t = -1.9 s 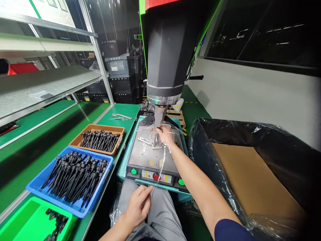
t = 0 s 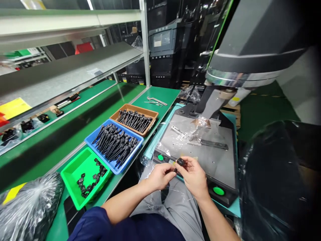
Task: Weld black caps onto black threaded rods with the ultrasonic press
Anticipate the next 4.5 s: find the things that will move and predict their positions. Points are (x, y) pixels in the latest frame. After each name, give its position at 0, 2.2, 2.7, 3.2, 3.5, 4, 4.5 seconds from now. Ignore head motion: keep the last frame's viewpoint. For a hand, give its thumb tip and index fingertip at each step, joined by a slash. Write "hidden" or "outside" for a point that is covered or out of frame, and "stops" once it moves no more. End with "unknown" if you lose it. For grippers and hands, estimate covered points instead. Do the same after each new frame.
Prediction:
small black cap: hidden (100, 173) (129, 176) (179, 182) (180, 179) (182, 179) (184, 182)
left hand: (176, 174)/(176, 178) (102, 178)/(99, 177) (112, 159)/(113, 158) (183, 189)/(180, 180) (182, 181)/(180, 174) (184, 181)/(187, 178) (185, 181)/(190, 179)

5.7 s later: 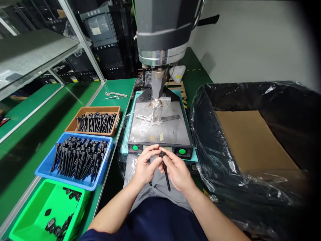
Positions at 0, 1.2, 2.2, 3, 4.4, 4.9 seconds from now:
black threaded rod: (166, 171) (199, 145) (164, 102) (158, 103) stops
small black cap: (162, 154) (194, 146) hidden hidden hidden hidden
clear plastic film: (151, 137) (151, 132) (160, 127) (158, 124) (155, 131) (155, 130)
left hand: (161, 158)/(160, 152) (168, 145)/(170, 142) (168, 142)/(170, 142) (166, 136)/(170, 136) (162, 108)/(159, 103) (161, 109)/(159, 103)
right hand: (165, 155)/(159, 148) (192, 151)/(195, 144) (162, 106)/(161, 102) (157, 102)/(155, 100) (173, 104)/(178, 101) (172, 100)/(172, 95)

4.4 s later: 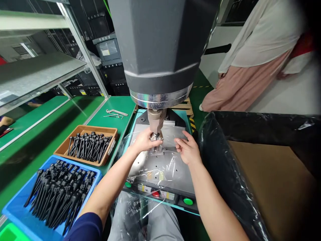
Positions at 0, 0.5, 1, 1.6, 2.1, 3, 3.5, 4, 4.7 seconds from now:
left hand: (162, 141)/(159, 134) (160, 142)/(158, 133) (159, 146)/(158, 139) (159, 148)/(156, 135) (119, 173)/(116, 163) (126, 183)/(118, 168) (129, 188)/(124, 176) (174, 216)/(173, 208) (155, 194)/(156, 181)
right hand: (176, 139)/(182, 132) (173, 134)/(174, 127) (154, 139)/(153, 132) (154, 143)/(155, 134) (191, 186)/(200, 177) (188, 203)/(201, 189) (189, 204)/(201, 190) (186, 183)/(189, 175) (163, 173)/(159, 170)

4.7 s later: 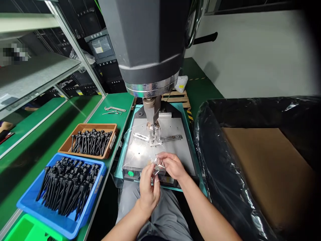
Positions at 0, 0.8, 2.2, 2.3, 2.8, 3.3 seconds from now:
black threaded rod: (154, 131) (156, 125) (183, 187) (182, 186) (170, 179) (171, 181)
small black cap: hidden hidden (174, 183) (173, 180) (160, 171) (160, 171)
left hand: (155, 177)/(156, 165) (155, 175)/(159, 164) (179, 191)/(176, 178) (177, 188)/(174, 177) (160, 176)/(156, 166) (160, 176)/(157, 167)
right hand: (162, 159)/(158, 157) (152, 124)/(152, 122) (173, 183)/(173, 178) (174, 182)/(171, 176) (178, 186)/(172, 183) (177, 185)/(175, 185)

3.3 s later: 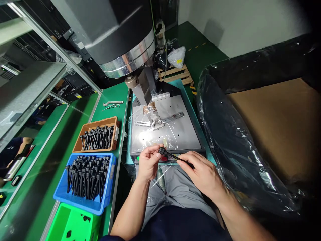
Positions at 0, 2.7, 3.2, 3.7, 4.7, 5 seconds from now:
small black cap: hidden hidden hidden (130, 175) (159, 191) (160, 191)
left hand: (161, 155)/(158, 148) outside unknown

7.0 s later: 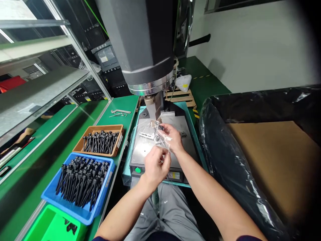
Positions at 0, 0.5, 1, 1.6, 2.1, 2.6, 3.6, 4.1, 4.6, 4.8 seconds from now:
black threaded rod: (160, 128) (155, 123) (157, 123) (157, 129) stops
clear plastic film: (156, 141) (156, 138) (158, 139) (160, 142) (154, 154) (154, 154) (154, 154) (155, 153) (157, 148) (157, 148)
left hand: (166, 153)/(169, 156) (164, 150)/(167, 153) (164, 151)/(167, 153) (177, 158)/(171, 150) (137, 163)/(137, 156) (137, 169)/(129, 160) (151, 183)/(147, 172) (183, 184)/(181, 164) (173, 180)/(168, 161) (171, 184)/(166, 165)
right hand: (158, 131)/(159, 126) (153, 123)/(156, 121) (156, 124)/(156, 120) (178, 139)/(176, 138) (199, 165)/(202, 160) (192, 179)/(203, 170) (194, 181)/(202, 171) (194, 181)/(203, 171) (198, 180)/(203, 172) (189, 171)/(185, 166)

